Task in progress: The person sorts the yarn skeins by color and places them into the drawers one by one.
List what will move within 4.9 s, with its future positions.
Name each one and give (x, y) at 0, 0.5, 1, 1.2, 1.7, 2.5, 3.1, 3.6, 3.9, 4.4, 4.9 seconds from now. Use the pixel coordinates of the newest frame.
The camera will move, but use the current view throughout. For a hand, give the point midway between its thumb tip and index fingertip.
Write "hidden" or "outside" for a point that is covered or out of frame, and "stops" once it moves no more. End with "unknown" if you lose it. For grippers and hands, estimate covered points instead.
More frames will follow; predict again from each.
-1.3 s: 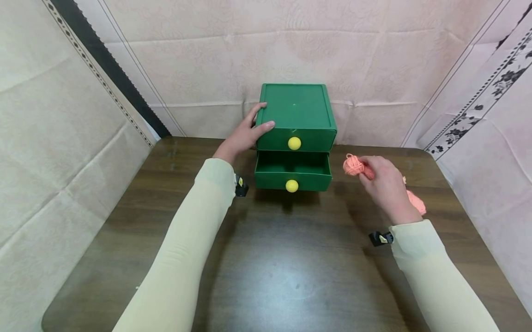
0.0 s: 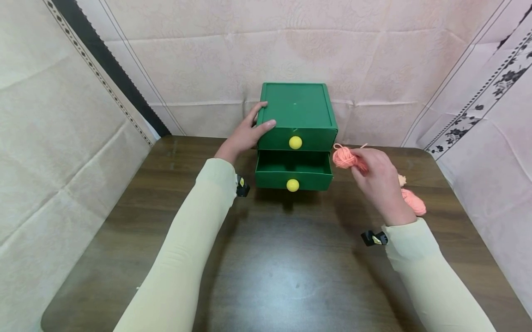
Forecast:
coral pink yarn skein with loose end: (349, 160) (342, 159) (335, 159) (332, 159) (325, 158) (315, 158) (310, 157) (307, 159) (305, 165) (307, 169) (307, 169)
right hand: (349, 160) (342, 157) (336, 157) (332, 157) (325, 158) (315, 158) (309, 157) (306, 159) (307, 159) (317, 159) (331, 158)

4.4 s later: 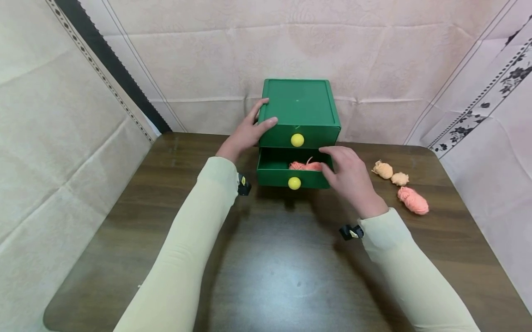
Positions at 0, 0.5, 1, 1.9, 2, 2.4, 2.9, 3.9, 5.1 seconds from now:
right hand: (318, 157) (332, 156) (345, 157) (367, 162) (369, 162) (375, 164) (380, 166) (388, 171) (397, 179)

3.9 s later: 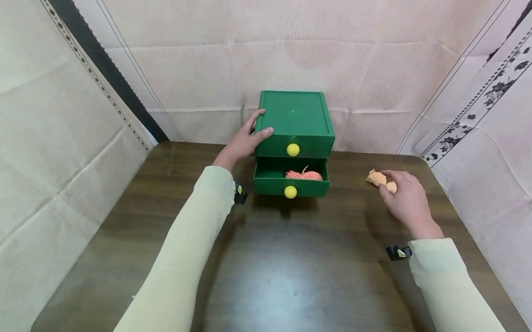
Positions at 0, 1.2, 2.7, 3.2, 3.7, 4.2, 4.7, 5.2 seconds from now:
coral pink yarn skein: hidden hidden (402, 205) (400, 205) (398, 203) (395, 197) (391, 192) (385, 188)
right hand: (381, 178) (389, 186) (396, 203) (395, 202) (394, 200) (388, 195) (385, 191) (380, 187)

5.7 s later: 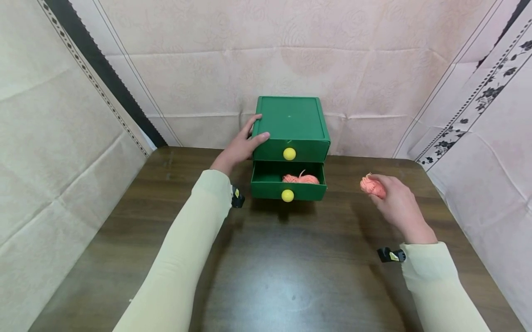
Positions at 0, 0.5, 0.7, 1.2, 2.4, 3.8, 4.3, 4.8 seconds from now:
coral pink yarn skein: (373, 187) (368, 184) (366, 184) (363, 181) (350, 176) (329, 171) (318, 169) (308, 169)
right hand: (369, 186) (363, 184) (362, 183) (359, 181) (346, 176) (324, 172) (315, 171) (306, 171)

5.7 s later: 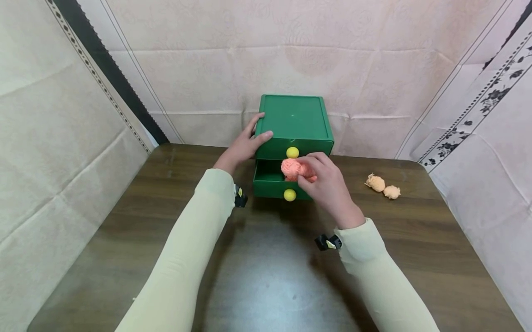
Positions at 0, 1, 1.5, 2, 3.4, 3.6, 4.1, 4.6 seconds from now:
coral pink yarn skein: (297, 169) (284, 169) (277, 170) (272, 170) stops
right hand: (295, 169) (283, 169) (278, 171) (279, 173) (284, 192) stops

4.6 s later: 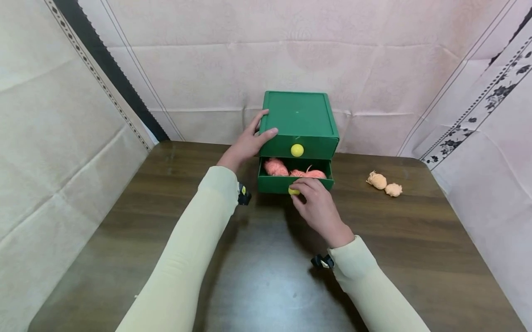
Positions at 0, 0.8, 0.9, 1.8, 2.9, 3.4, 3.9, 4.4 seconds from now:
green drawer with yellow knob: (295, 180) (295, 170) (295, 170) (294, 165) stops
right hand: (289, 193) (288, 180) unknown

